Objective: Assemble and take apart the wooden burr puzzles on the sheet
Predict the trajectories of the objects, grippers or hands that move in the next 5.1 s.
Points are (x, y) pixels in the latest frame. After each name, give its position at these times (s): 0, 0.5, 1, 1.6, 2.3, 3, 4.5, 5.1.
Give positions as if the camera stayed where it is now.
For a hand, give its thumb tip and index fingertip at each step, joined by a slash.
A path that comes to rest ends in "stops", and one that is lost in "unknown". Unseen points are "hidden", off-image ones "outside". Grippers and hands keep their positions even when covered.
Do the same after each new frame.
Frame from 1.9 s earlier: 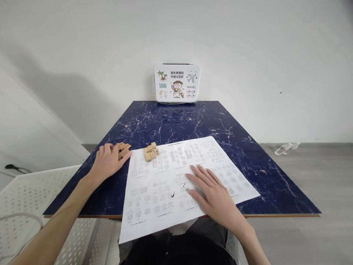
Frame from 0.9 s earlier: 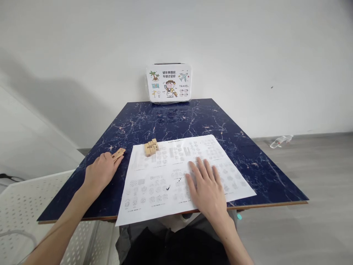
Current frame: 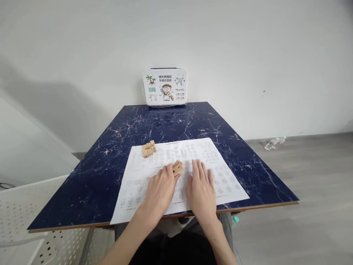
flat slotted wooden piece: hidden hidden (154, 173) (151, 171) (159, 172) (157, 172) (163, 176) (164, 176)
flat slotted wooden piece: hidden hidden (179, 183) (180, 183) (191, 170) (165, 181) (168, 185) (168, 182)
left hand: (178, 175)/(173, 173) (179, 174)/(177, 176) (163, 172)/(159, 169) (153, 174)/(156, 165) (161, 180)/(160, 167) (160, 182)/(159, 170) (163, 186)/(162, 171) (163, 187)/(163, 171)
right hand: (190, 176)/(192, 161) (189, 180)/(187, 165) (189, 180)/(187, 169) (175, 193)/(183, 169) (186, 178)/(198, 156) (168, 183)/(168, 192) (170, 188)/(172, 197) (168, 184)/(170, 194)

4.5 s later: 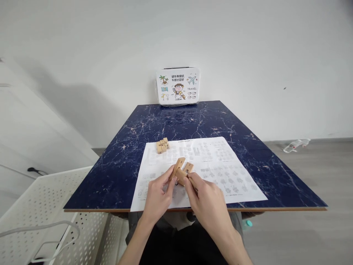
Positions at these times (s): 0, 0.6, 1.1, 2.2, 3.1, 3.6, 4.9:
flat slotted wooden piece: (178, 169) (179, 169) (177, 167) (179, 168) (169, 163) (177, 168) (158, 170)
flat slotted wooden piece: (183, 177) (183, 174) (178, 173) (176, 169) (174, 172) (175, 179) (165, 175)
flat slotted wooden piece: (187, 170) (187, 170) (187, 170) (187, 170) (185, 173) (194, 171) (174, 169)
left hand: (178, 177)/(177, 164) (178, 179)/(178, 164) (173, 174)/(174, 162) (173, 177)/(176, 164) (168, 172)/(166, 159) (172, 174)/(175, 162) (161, 170)/(168, 168)
right hand: (186, 180)/(187, 188) (183, 176)/(185, 185) (180, 179)/(179, 186) (177, 174)/(176, 182) (177, 183)/(184, 160) (190, 181)/(197, 157) (169, 175)/(175, 158)

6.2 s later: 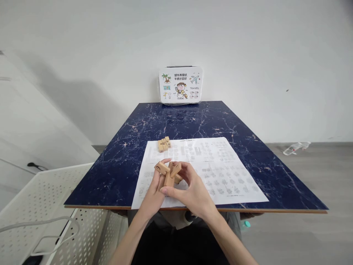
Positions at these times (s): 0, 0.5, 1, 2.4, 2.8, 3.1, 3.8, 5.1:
flat slotted wooden piece: (163, 170) (164, 172) (171, 175) (225, 135) stops
flat slotted wooden piece: (173, 175) (176, 177) (183, 180) (224, 136) stops
flat slotted wooden piece: (172, 176) (172, 178) (178, 180) (224, 135) stops
left hand: (171, 174)/(169, 161) (156, 162)/(173, 161) (162, 167)/(175, 163) (174, 166)/(174, 159) (174, 146)/(164, 135) (174, 145)/(166, 139) (199, 189)/(185, 171) (166, 175)/(175, 165)
right hand: (163, 190)/(173, 166) (164, 194)/(175, 167) (168, 198)/(180, 167) (219, 168)/(216, 166) (215, 174)/(211, 174) (215, 174)/(210, 175) (215, 174)/(211, 175) (191, 193)/(192, 167)

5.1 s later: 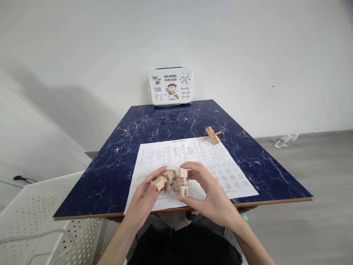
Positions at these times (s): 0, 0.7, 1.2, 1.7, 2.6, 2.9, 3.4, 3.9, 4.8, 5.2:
notched wooden block marked 3: (183, 182) (173, 187) (175, 189) (172, 191) (207, 174) (199, 173) (197, 179) (189, 196) (188, 199) (189, 202)
notched wooden block marked 2: (164, 180) (177, 184) (172, 182) (170, 194) (162, 180) (159, 172) (163, 166) stops
notched wooden block marked 1: (176, 184) (176, 184) (176, 184) (176, 184) (176, 184) (176, 184) (182, 179) (185, 197) (186, 200) (187, 200)
left hand: (156, 179)/(166, 168) (163, 175)/(181, 174) (169, 178)/(178, 174) (163, 180)/(179, 181) (160, 182)/(157, 169) (162, 176)/(158, 160) (184, 192)/(184, 169) (184, 216)/(192, 188) (174, 233)/(199, 171) (177, 230)/(198, 169)
right hand: (182, 195)/(181, 169) (174, 197)/(172, 169) (178, 196)/(164, 175) (169, 203)/(166, 174) (200, 188)/(207, 160) (193, 182)/(199, 164) (193, 191)/(196, 168) (190, 213)/(171, 188) (191, 234)/(174, 185) (192, 231)/(173, 191)

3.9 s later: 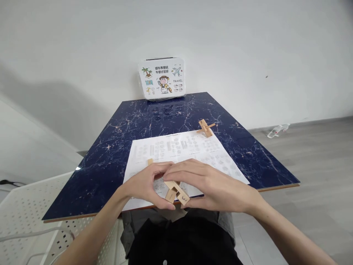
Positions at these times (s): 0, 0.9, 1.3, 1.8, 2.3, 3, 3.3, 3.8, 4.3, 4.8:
notched wooden block marked 3: (178, 192) (176, 195) (178, 198) (177, 192) (173, 178) (167, 193) (166, 189) (139, 187) (128, 192) (131, 191)
notched wooden block marked 2: (151, 162) (151, 162) (151, 162) (151, 162) (151, 162) (151, 162) (151, 162) (151, 162) (149, 170) (152, 175)
notched wooden block marked 1: (172, 194) (170, 198) (172, 198) (170, 192) (166, 177) (165, 192) (166, 188) (142, 190) (132, 195) (133, 194)
left hand: (174, 212)/(183, 183) (163, 230)/(188, 166) (166, 226)/(188, 164) (165, 225)/(180, 153) (156, 168)/(180, 161) (157, 193)/(179, 170) (153, 178)/(174, 178) (145, 186)/(151, 181) (126, 184)/(138, 191) (132, 184)/(143, 189)
right hand: (180, 209)/(158, 185) (180, 229)/(162, 182) (181, 226)/(160, 188) (177, 226)/(161, 172) (168, 196)/(166, 162) (164, 218)/(155, 176) (161, 206)/(161, 173) (151, 202)/(151, 170) (150, 177)/(149, 165) (159, 175)/(154, 173)

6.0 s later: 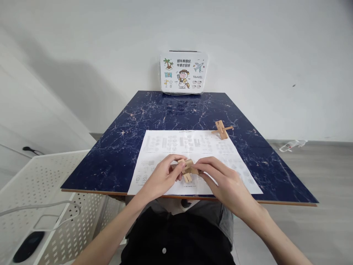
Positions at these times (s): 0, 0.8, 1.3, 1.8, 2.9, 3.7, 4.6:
notched wooden block marked 3: (186, 165) (185, 165) (185, 168) (183, 168) (181, 173) (181, 179) (227, 137)
notched wooden block marked 2: (192, 170) (196, 169) (195, 171) (193, 172) (192, 177) (192, 184) (229, 139)
notched wooden block marked 1: (186, 175) (189, 172) (188, 175) (187, 175) (187, 179) (187, 182) (227, 138)
left hand: (187, 163)/(189, 161) (193, 171)/(194, 157) (195, 187)/(189, 164) (195, 188)/(190, 165) (194, 198)/(192, 167) (192, 201)/(194, 166) (140, 164)/(142, 158)
right hand: (204, 172)/(190, 168) (199, 172)/(194, 168) (198, 174)/(194, 170) (199, 177)/(191, 170) (198, 180)/(193, 173) (195, 175)/(196, 190) (186, 173)/(182, 175)

